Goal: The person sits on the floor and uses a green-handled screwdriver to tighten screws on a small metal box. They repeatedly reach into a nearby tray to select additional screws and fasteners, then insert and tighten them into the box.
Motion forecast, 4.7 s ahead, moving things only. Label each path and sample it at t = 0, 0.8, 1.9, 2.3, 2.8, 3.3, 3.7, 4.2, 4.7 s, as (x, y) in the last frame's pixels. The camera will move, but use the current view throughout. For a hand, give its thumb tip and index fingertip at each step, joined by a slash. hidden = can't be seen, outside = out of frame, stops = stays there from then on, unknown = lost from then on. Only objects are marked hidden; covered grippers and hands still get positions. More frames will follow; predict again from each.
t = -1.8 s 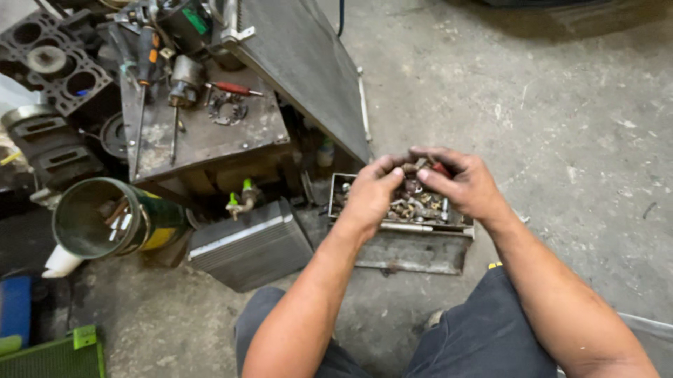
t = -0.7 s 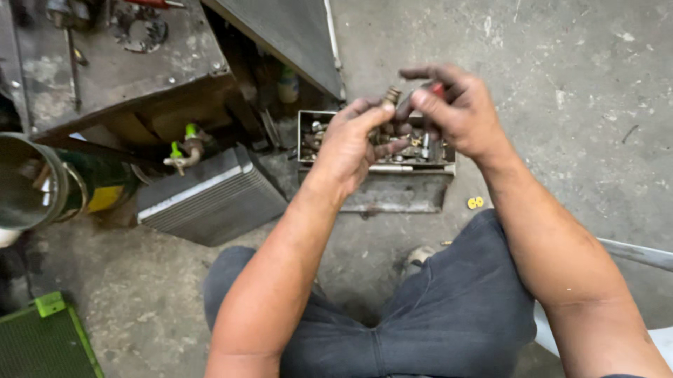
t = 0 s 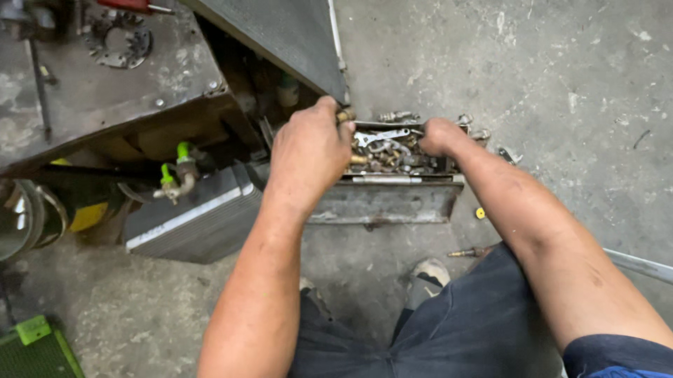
small red-handled tool: hidden hidden (420, 119) (463, 110) hidden hidden hidden hidden hidden
threaded brass fitting: (345, 114) hidden hidden (409, 94) (384, 103) (372, 107) (363, 109) (352, 109) hidden
curved metal elbow fitting: hidden hidden (402, 121) (445, 99) (418, 88) hidden hidden hidden hidden
left hand: (352, 123)/(334, 120) (348, 155)/(352, 147) (360, 138)/(354, 132) (413, 96)/(404, 89) (380, 74)/(388, 96) (359, 80)/(351, 87) (361, 83)/(364, 102) (349, 83)/(353, 103) (342, 88)/(347, 98)
right hand: (418, 143)/(425, 138) (397, 159)/(382, 145) (405, 139)/(395, 112) (425, 119)/(437, 96) (418, 100)/(418, 86) (363, 154)/(362, 149) (370, 154)/(363, 142) (384, 158)/(387, 155) (365, 153)/(360, 147)

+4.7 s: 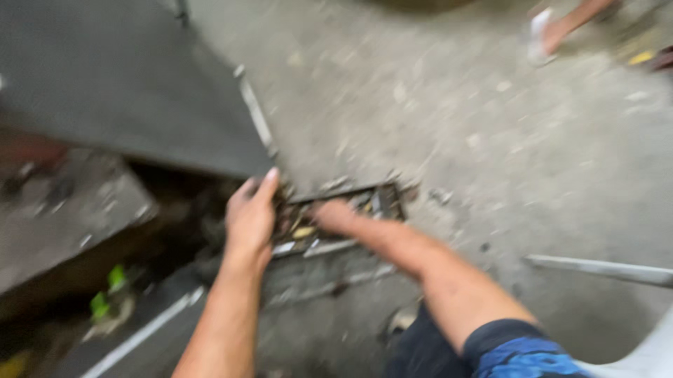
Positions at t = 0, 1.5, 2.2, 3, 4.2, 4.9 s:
right hand: (312, 219)/(305, 214) (317, 222)/(310, 213) (304, 228)/(302, 218) (293, 220)/(290, 216) (300, 241)/(288, 221) (302, 232)/(304, 227)

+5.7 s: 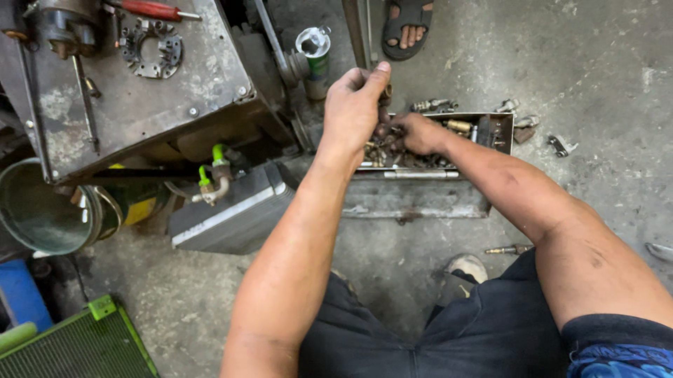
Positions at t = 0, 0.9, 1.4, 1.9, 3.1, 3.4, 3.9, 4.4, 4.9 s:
left hand: (385, 64)/(383, 90) (381, 73)/(380, 96) (382, 75)/(380, 99) (383, 71)/(381, 94) (390, 77)/(386, 100) (398, 72)/(396, 94) (431, 157)/(414, 134) (445, 161)/(446, 145) (450, 149)/(453, 138)
right hand: (389, 149)/(377, 131) (389, 150)/(397, 144) (394, 155)/(379, 144) (416, 151)/(418, 146) (408, 161)/(390, 148) (436, 132)/(433, 113) (523, 150)/(527, 135) (464, 110)/(469, 87) (459, 89)/(462, 67)

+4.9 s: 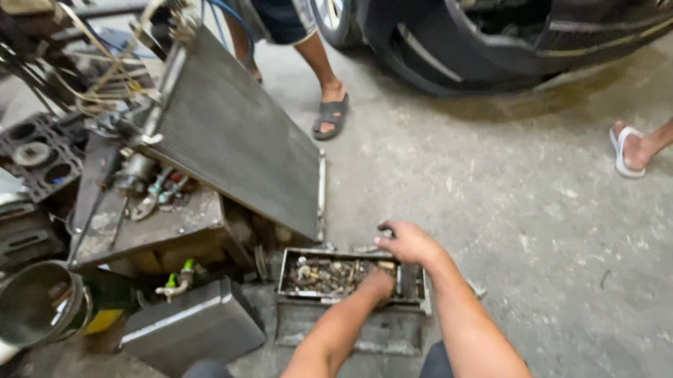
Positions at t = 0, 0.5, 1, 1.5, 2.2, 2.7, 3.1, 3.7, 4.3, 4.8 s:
left hand: (386, 291)/(390, 282) (346, 261)/(347, 248) (347, 269)/(331, 256) (345, 254)/(336, 251) (352, 259)/(344, 255) (359, 260)/(350, 251) stops
right hand: (376, 241)/(381, 228) (359, 224)/(362, 225) (340, 234)/(350, 252) (345, 232)/(347, 249) (351, 237)/(358, 258) (361, 237)/(362, 259) (362, 238)/(366, 259) (360, 241)/(363, 257) stops

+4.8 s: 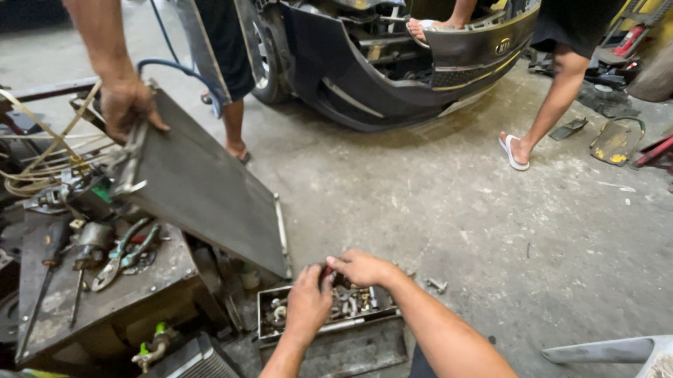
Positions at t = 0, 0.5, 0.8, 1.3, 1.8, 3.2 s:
right hand: (329, 261)/(331, 275) (330, 261)/(332, 274) (333, 254)/(337, 265) (335, 256)/(342, 258) stops

